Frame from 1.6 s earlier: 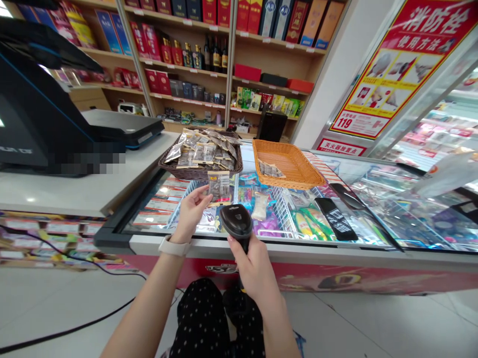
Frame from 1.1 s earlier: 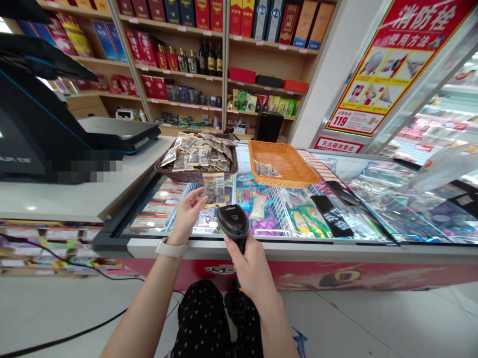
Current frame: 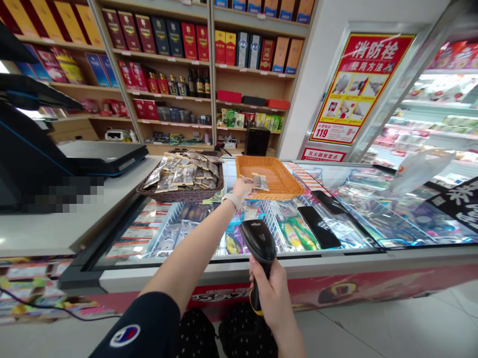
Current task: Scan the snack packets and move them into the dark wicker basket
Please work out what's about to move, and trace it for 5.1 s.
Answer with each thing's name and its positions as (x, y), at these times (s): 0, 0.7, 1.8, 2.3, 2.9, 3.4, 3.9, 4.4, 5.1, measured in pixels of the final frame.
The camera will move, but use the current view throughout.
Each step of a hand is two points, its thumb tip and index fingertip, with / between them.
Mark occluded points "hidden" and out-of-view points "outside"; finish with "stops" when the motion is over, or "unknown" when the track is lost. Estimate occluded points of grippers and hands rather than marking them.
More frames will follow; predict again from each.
black barcode scanner: (259, 245) (243, 251) (226, 244) (227, 244) (251, 244) (252, 245) (242, 248) (245, 249) (254, 250)
clear snack packet: (258, 182) (272, 187) stops
clear snack packet: hidden hidden (213, 205) (212, 205) (245, 177) (246, 184) stops
clear snack packet: hidden hidden hidden hidden hidden hidden hidden (168, 181) (217, 208)
left hand: (257, 184)/(254, 181) (195, 178)/(175, 174) (213, 208)/(208, 203) (213, 205)/(206, 204) (247, 185)/(246, 184) (224, 196)/(226, 191) (177, 183)/(162, 179) (174, 183)/(163, 180) (220, 211)/(217, 207)
right hand: (252, 255)/(245, 258) (235, 266)/(230, 272) (218, 257)/(217, 250) (219, 257)/(218, 251) (244, 255)/(240, 253) (246, 254)/(241, 253) (235, 261)/(231, 257) (239, 262)/(234, 261) (247, 265)/(243, 265)

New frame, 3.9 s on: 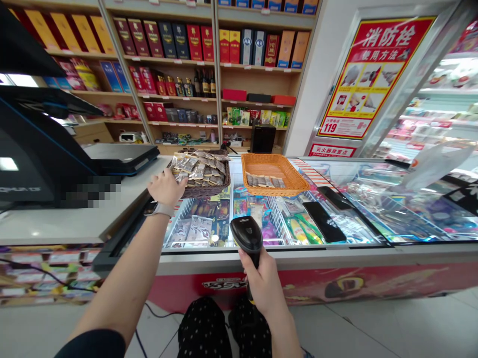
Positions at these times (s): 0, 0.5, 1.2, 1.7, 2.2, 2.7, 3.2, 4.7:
black barcode scanner: (248, 238) (251, 238) (259, 239) (248, 244) (246, 246) (248, 245) (244, 237) (287, 239)
clear snack packet: hidden (179, 178) (224, 202) (224, 210) (227, 210) (227, 209) (222, 207) (257, 178)
left hand: (187, 180)/(173, 177) (184, 180)/(175, 177) (227, 204)/(224, 202) (224, 204)/(223, 212) (227, 205)/(225, 212) (226, 204)/(228, 208) (228, 207)/(224, 202) (252, 179)/(252, 178)
right hand: (242, 248)/(238, 246) (245, 249)/(240, 249) (252, 252)/(248, 253) (242, 258)/(241, 258) (238, 258)/(237, 256) (240, 255)/(239, 257) (238, 250)/(236, 250) (281, 249)/(273, 252)

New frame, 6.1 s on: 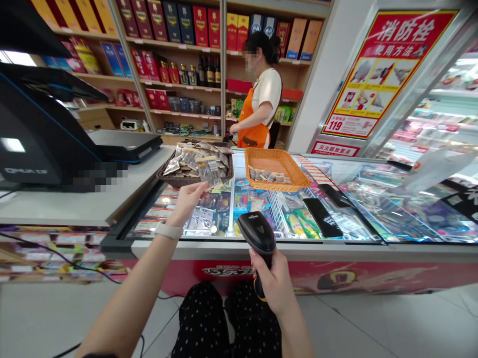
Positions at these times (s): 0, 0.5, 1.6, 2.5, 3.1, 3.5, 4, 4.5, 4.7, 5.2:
black barcode scanner: (258, 236) (259, 237) (249, 235) (244, 231) (246, 235) (265, 243) (286, 243) (259, 242) (247, 246) (251, 247)
clear snack packet: (212, 176) (224, 191) (225, 196) (228, 199) (217, 193) (238, 179) (271, 173) hidden hidden hidden
left hand: (212, 183)/(208, 190) (224, 203)/(219, 198) (224, 200)/(221, 198) (226, 202)/(223, 198) (216, 196)/(213, 193) (238, 186)/(235, 179) (275, 175)/(275, 172) (190, 163)/(190, 159) (177, 167)/(163, 168) (160, 154)/(161, 163)
right hand: (251, 248)/(246, 249) (250, 248)/(249, 255) (242, 245)/(241, 245) (237, 241)/(236, 237) (240, 248)/(239, 243) (261, 252)/(256, 250) (281, 255)/(277, 265) (254, 256)/(250, 266) (241, 263)/(237, 264) (245, 260)/(240, 256)

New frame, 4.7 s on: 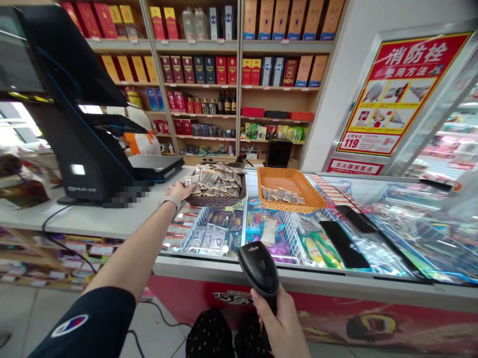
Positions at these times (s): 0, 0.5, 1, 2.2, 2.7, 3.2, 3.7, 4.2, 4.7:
black barcode scanner: (259, 270) (264, 272) (270, 266) (262, 266) (290, 264) (307, 268) (284, 266) (278, 270) (277, 268)
clear snack packet: hidden (183, 180) (249, 222) (244, 226) (264, 196) (303, 196) stops
clear snack packet: hidden hidden hidden hidden hidden hidden hidden (205, 175) (243, 218)
left hand: (196, 187)/(184, 187) (183, 176)/(184, 183) (246, 218)/(246, 221) (242, 221)/(240, 222) (260, 190)/(258, 194) (302, 200)/(299, 189) (215, 182)/(209, 175) (209, 174)/(205, 179) (243, 219)/(242, 222)
right hand: (253, 287)/(249, 289) (257, 284)/(252, 280) (264, 279)/(262, 280) (255, 276)/(252, 275) (281, 276)/(276, 286) (300, 279)/(294, 291) (277, 279)/(274, 293) (272, 284)/(269, 299) (269, 280)/(266, 287)

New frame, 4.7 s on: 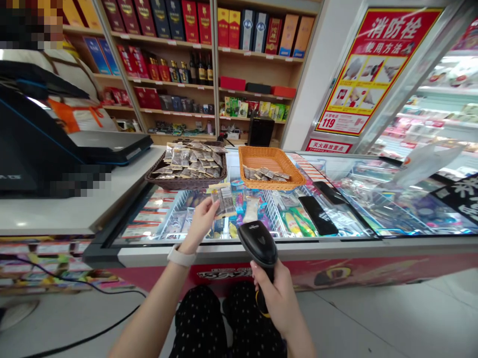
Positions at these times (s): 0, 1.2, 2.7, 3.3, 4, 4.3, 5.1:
black barcode scanner: (258, 246) (247, 249) (265, 240) (243, 247) (247, 251) (248, 248) (230, 250)
clear snack packet: (223, 200) (227, 209) hidden hidden hidden hidden hidden
clear snack packet: hidden hidden hidden hidden hidden (192, 172) (212, 209)
left hand: (223, 201)/(222, 204) (222, 209)/(225, 205) (222, 164)/(216, 151) (179, 166)/(169, 168) unknown
right hand: (251, 259)/(248, 265) (240, 261)/(237, 263) (259, 256)/(254, 249) (235, 265)/(231, 260) (240, 267)/(237, 275) (239, 264)/(237, 270) (221, 264)/(220, 263)

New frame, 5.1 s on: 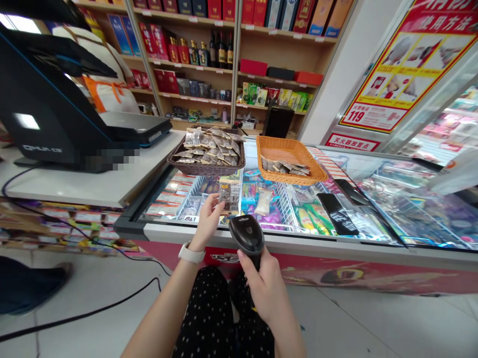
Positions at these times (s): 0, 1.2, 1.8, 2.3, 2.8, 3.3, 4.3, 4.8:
black barcode scanner: (248, 237) (293, 232) (306, 238) (285, 241) (280, 240) (262, 237) (253, 232) (253, 232)
clear snack packet: (229, 196) (254, 160) (281, 162) hidden hidden hidden hidden hidden
clear snack packet: hidden hidden hidden hidden (187, 141) (232, 186) (236, 196) (237, 198)
left hand: (224, 202)/(223, 198) (253, 167)/(247, 160) (283, 168)/(280, 158) (194, 148)/(183, 148) (192, 141)/(184, 141) (229, 194)/(214, 192) (235, 198)/(234, 191) (235, 197)/(234, 192)
right hand: (240, 249)/(238, 247) (284, 242)/(278, 253) (299, 248)/(290, 258) (279, 256)/(273, 269) (274, 254)/(267, 263) (255, 251)/(249, 249) (247, 243)/(245, 240) (247, 243)/(245, 244)

